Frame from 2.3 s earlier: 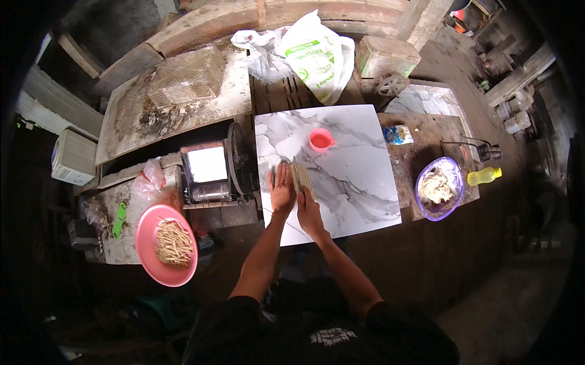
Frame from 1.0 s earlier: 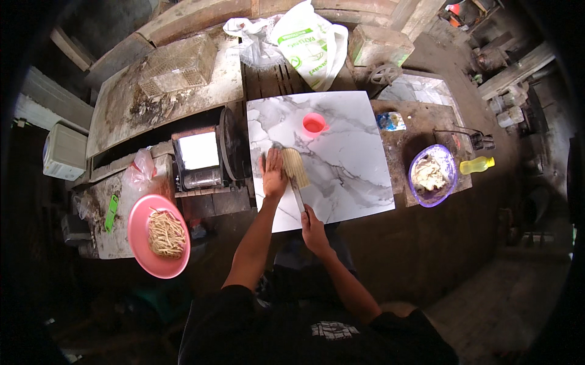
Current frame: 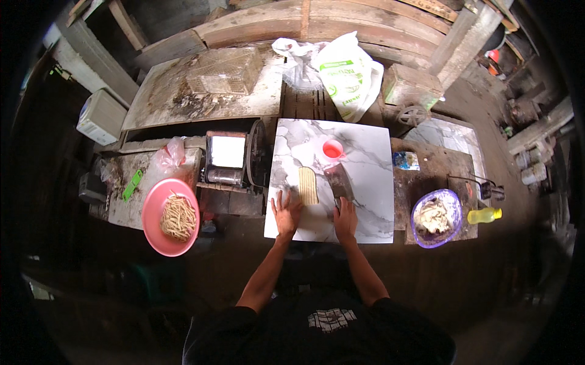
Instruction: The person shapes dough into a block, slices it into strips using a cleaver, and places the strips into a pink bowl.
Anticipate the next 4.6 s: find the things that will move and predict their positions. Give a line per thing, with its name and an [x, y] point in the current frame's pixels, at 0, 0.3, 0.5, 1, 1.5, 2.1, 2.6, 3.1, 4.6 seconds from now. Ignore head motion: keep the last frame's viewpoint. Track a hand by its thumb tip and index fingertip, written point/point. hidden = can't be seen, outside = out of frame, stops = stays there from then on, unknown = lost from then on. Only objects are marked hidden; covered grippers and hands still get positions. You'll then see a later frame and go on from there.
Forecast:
pale dough strips: hidden hidden hidden [292, 190] [291, 196] [265, 215] [213, 224] [212, 219] hidden
left hand: [301, 209]/[298, 204] [292, 210]/[289, 206] [290, 202]/[287, 195] [292, 195]/[291, 188] [282, 195]/[281, 192] [235, 210]/[234, 207] [200, 242]/[199, 240] [208, 227]/[208, 225] [300, 188]/[297, 178]
right hand: [334, 212]/[342, 201] [332, 205]/[333, 195] [314, 193]/[313, 185] [297, 193]/[298, 189] [299, 194]/[300, 191] [264, 187]/[257, 184] [223, 203]/[222, 202] [213, 211]/[210, 209] [315, 191]/[314, 185]

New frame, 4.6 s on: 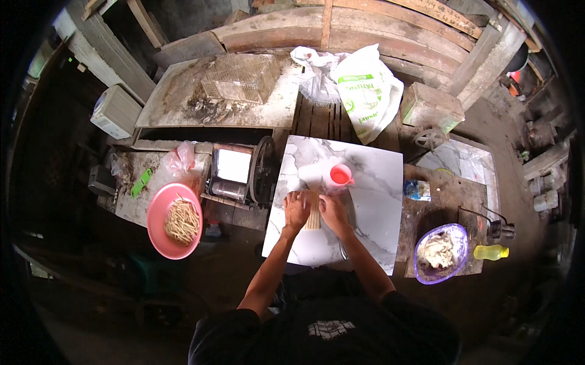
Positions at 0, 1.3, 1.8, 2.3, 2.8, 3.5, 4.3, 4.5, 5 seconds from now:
pale dough strips: [313, 196] [272, 205] [224, 231] [241, 237] hidden hidden hidden hidden hidden
pale dough strips: hidden hidden hidden hidden hidden hidden [313, 192] [315, 193] [291, 177]
left hand: [308, 203]/[306, 192] [259, 208]/[258, 203] [220, 237]/[219, 236] [244, 246]/[240, 241] [241, 237]/[239, 233] [310, 205]/[309, 198] [312, 199]/[312, 196] [312, 195]/[312, 191] [281, 193]/[283, 188]
right hand: [323, 207]/[323, 201] [287, 202]/[287, 197] [232, 224]/[232, 222] [250, 238]/[248, 235] [252, 227]/[249, 224] [336, 207]/[336, 202] [316, 198]/[316, 196] [319, 196]/[318, 193] [313, 184]/[313, 181]

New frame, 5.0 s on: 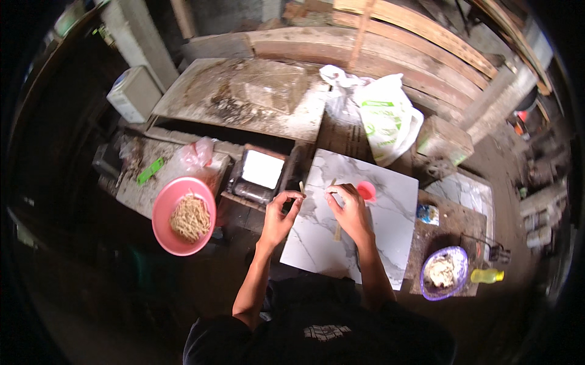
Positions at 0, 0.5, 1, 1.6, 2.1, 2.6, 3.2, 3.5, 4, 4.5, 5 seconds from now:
pale dough strips: [311, 190] [239, 239] [209, 220] hidden hidden hidden hidden hidden hidden hidden hidden
pale dough strips: [337, 232] [337, 232] [337, 232] [337, 232] [337, 232] [337, 232] [335, 226] [340, 223] [339, 224] [338, 214] [229, 221]
left hand: [299, 204]/[300, 200] [235, 243]/[236, 241] [204, 227]/[203, 224] [234, 240]/[233, 235] [283, 216]/[282, 209] [323, 225]/[324, 218] [321, 220]/[322, 216] [327, 211]/[326, 209] [329, 224]/[327, 220] [319, 214]/[317, 213] [242, 226]/[244, 226]
right hand: [330, 200]/[331, 196] [246, 238]/[246, 236] [216, 215]/[216, 214] [236, 234]/[237, 231] [303, 216]/[304, 212] [342, 233]/[343, 228] [328, 221]/[330, 219] [333, 218]/[335, 215] [351, 222]/[354, 220] [342, 220]/[344, 216] [264, 219]/[263, 216]

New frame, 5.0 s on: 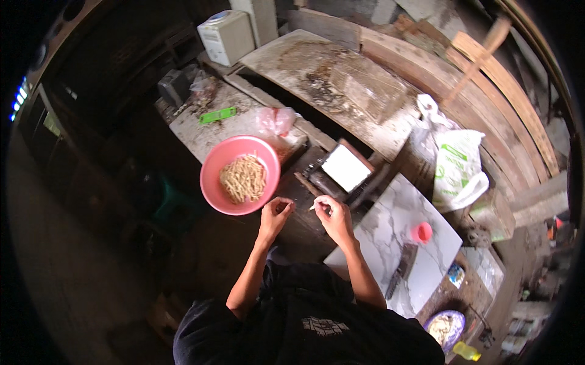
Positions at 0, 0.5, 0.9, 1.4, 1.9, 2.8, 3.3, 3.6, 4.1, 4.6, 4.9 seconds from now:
pale dough strips: [309, 207] [249, 193] [250, 193] hidden hidden hidden hidden hidden hidden hidden hidden
large mass of dough: [442, 328] [442, 328] [442, 328] [442, 328] [442, 328] [432, 321] [425, 319] [414, 315] [414, 312] stops
left hand: [291, 207]/[291, 207] [265, 212]/[264, 212] [270, 216]/[272, 215] [287, 215]/[289, 215] [345, 237]/[346, 238] [391, 299]/[403, 292] [388, 311]/[406, 291] [388, 306]/[397, 289] [392, 298]/[398, 283] [397, 296]/[400, 284] [401, 301]/[407, 284]
right hand: [317, 210]/[317, 207] [285, 209]/[285, 206] [286, 211]/[286, 204] [298, 214]/[301, 213] [368, 259]/[371, 259] [402, 302]/[417, 298] [395, 293]/[398, 289] [395, 296]/[397, 294] [397, 294]/[402, 289] [402, 302]/[415, 287] [398, 297]/[403, 286]

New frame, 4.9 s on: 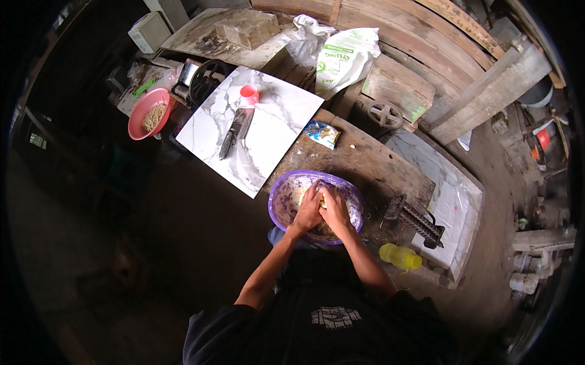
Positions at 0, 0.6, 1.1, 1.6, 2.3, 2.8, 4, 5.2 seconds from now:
small lump of dough: [323, 201] [328, 205] [336, 212] [325, 192] [342, 177] [319, 173] [232, 156] [242, 127]
large mass of dough: [312, 204] [311, 203] [317, 206] [313, 208] [318, 208] [324, 210] stops
left hand: [326, 214]/[326, 193] [324, 209]/[322, 195] [323, 213]/[323, 198] [318, 199]/[324, 189] [318, 196]/[318, 187] [327, 173]/[329, 168] [222, 151]/[231, 138] [231, 111]/[242, 121]
right hand: [321, 209]/[322, 195] [324, 213]/[328, 210] [332, 217]/[335, 213] [321, 198]/[325, 186] [340, 183]/[338, 175] [324, 187]/[330, 159] [227, 148]/[236, 127] [240, 135]/[254, 117]

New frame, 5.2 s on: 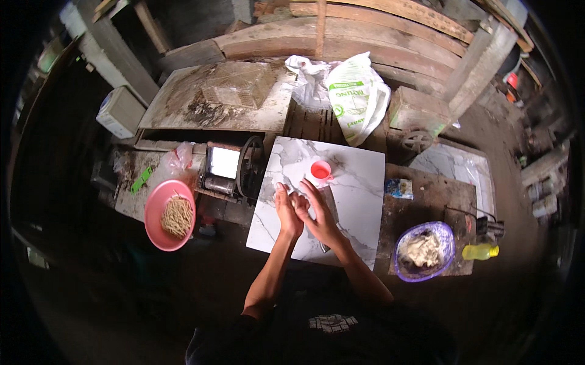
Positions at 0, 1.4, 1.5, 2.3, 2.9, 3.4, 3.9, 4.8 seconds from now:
cleaver: [327, 204] [327, 203] [327, 204] [345, 197] [345, 197] hidden hidden hidden
small lump of dough: [295, 203] [289, 211] [289, 212] [313, 223] [315, 211] [325, 206] [337, 200] [327, 189]
left hand: [276, 189]/[290, 195] [292, 203]/[295, 213] [292, 204]/[296, 215] [312, 214]/[300, 198] [304, 190]/[311, 176] [323, 180]/[327, 146] [329, 178]/[322, 142] [314, 178]/[331, 194]
right hand: [299, 213]/[304, 188] [315, 230]/[325, 210] [315, 232]/[325, 210] [322, 209]/[327, 188] [296, 214]/[302, 170] [324, 230]/[328, 175] [341, 187]/[349, 143] [339, 195]/[339, 165]

